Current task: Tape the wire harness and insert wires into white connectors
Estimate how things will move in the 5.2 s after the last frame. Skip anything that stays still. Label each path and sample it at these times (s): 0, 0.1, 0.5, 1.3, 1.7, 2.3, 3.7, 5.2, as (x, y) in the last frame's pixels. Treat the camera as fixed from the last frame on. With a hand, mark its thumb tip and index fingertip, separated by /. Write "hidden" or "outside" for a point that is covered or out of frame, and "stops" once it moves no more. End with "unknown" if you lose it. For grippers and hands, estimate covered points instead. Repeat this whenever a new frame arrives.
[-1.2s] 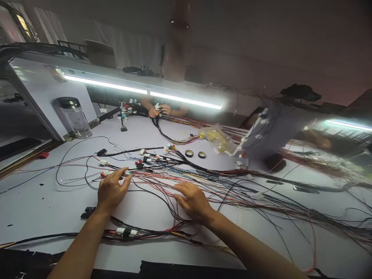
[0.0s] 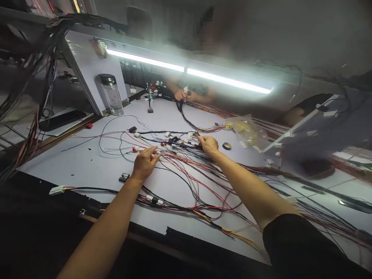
black taped wire harness with white connectors: (208, 151) (208, 151) (204, 152) (218, 151) (203, 150) (204, 147) (207, 154) (209, 156)
green connector with thin wires: (158, 153) (157, 153) (158, 154) (160, 153) (158, 154) (158, 154) (178, 150) hidden
left hand: (159, 154)/(158, 147) (159, 155)/(159, 149) (159, 156)/(160, 152) (160, 156)/(159, 151) (160, 156)/(159, 152) (160, 156)/(159, 152) (184, 146)/(176, 139) (175, 146)/(176, 140)
right hand: (198, 137)/(198, 144) (197, 139)/(197, 144) (192, 150)/(192, 146) (211, 143)/(207, 139) (194, 149)/(191, 145) (196, 139)/(196, 141) (194, 157)/(191, 151) (199, 144)/(198, 142)

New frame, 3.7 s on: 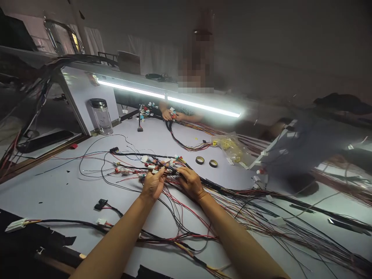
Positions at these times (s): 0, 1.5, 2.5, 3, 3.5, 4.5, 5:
left hand: (166, 167)/(160, 159) (158, 167)/(160, 161) (164, 172)/(159, 156) (162, 176)/(158, 155) (161, 176)/(158, 156) (160, 168)/(157, 158) (156, 165)/(155, 160)
right hand: (178, 177)/(176, 171) (186, 163)/(185, 161) (180, 156)/(178, 160) (180, 162)/(179, 165) (169, 179)/(171, 170) (172, 176)/(173, 173) (171, 175)/(171, 174)

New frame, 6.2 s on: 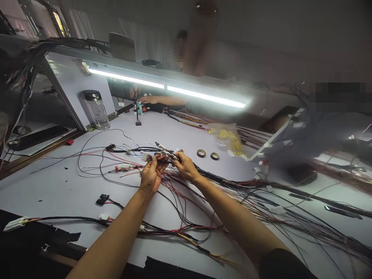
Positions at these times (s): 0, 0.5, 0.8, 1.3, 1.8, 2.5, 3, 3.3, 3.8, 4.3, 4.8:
black taped wire harness with white connectors: (187, 166) (186, 161) (187, 154) (194, 164) (204, 163) stops
left hand: (155, 157)/(159, 155) (186, 189)/(186, 177) (173, 243)/(177, 219) (172, 241)/(176, 221) (172, 240)/(177, 225) (174, 236)/(182, 230) (161, 213)/(175, 212) (153, 205)/(157, 194) (175, 190)/(177, 183) (189, 176)/(189, 174) (186, 186)/(191, 182)
right hand: (172, 160)/(172, 159) (173, 153)/(174, 153) (177, 146)/(178, 146) (182, 159)/(180, 153) (177, 220)/(178, 208) (185, 254)/(180, 230) (185, 247)/(180, 233) (184, 247)/(179, 233) (215, 187)/(211, 186) (238, 177)/(232, 176) (182, 168)/(179, 169)

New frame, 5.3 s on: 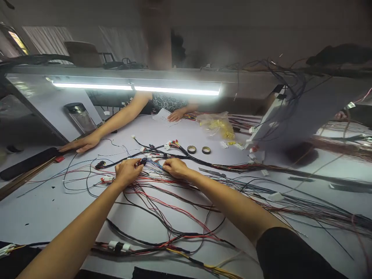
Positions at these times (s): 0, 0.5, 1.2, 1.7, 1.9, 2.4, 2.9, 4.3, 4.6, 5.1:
black taped wire harness with white connectors: (193, 159) (193, 159) (193, 159) (193, 159) (193, 159) (193, 159) (194, 157) (203, 160) (204, 161) (207, 161)
black connector with blue wires: (143, 161) (139, 157) (130, 158) (132, 155) (134, 151) (132, 159) hidden hidden hidden hidden
left hand: (142, 164)/(142, 160) (140, 162)/(143, 150) (134, 163)/(135, 152) (136, 158)/(136, 151) (137, 156)/(136, 147) (135, 164)/(135, 154) (147, 167)/(150, 143) (194, 150)/(193, 150) (200, 168)/(194, 167) (198, 159)/(192, 162)
right hand: (164, 167)/(164, 169) (164, 163)/(166, 166) (191, 179)/(190, 176) (217, 173)/(213, 173) (203, 173)/(199, 171) (170, 165)/(172, 168) (179, 146)/(181, 152) (224, 171)/(220, 169) (222, 171)/(218, 169) (229, 170)/(223, 168)

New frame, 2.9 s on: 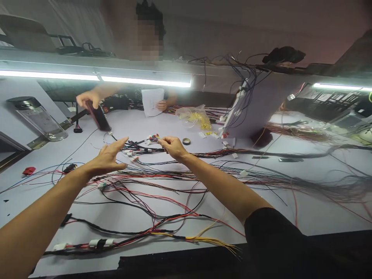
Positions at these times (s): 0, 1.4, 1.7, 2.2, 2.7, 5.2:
left hand: (126, 163)/(128, 139) (171, 141)/(171, 142) (178, 157)/(173, 157) (177, 150)/(171, 154) (178, 149)/(170, 153) unknown
right hand: (157, 139)/(160, 145) (200, 158)/(197, 157) (199, 158)/(195, 157) (204, 157)/(199, 155) (210, 168)/(206, 163) (201, 226)/(199, 213)

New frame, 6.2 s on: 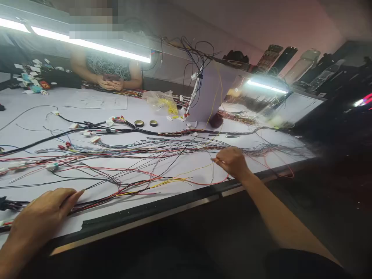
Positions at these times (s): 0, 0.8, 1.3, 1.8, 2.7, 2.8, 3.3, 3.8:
black connector with blue wires: hidden outside outside outside outside outside (30, 155) (21, 157)
wire harness with yellow and red ends: (96, 202) (96, 202) (103, 203) (96, 204) (104, 199) stops
right hand: (213, 158)/(219, 161) (194, 157)/(189, 148) (139, 192)/(140, 180) (114, 200)/(118, 191) outside outside (27, 155)/(23, 171) (31, 154)/(40, 171)

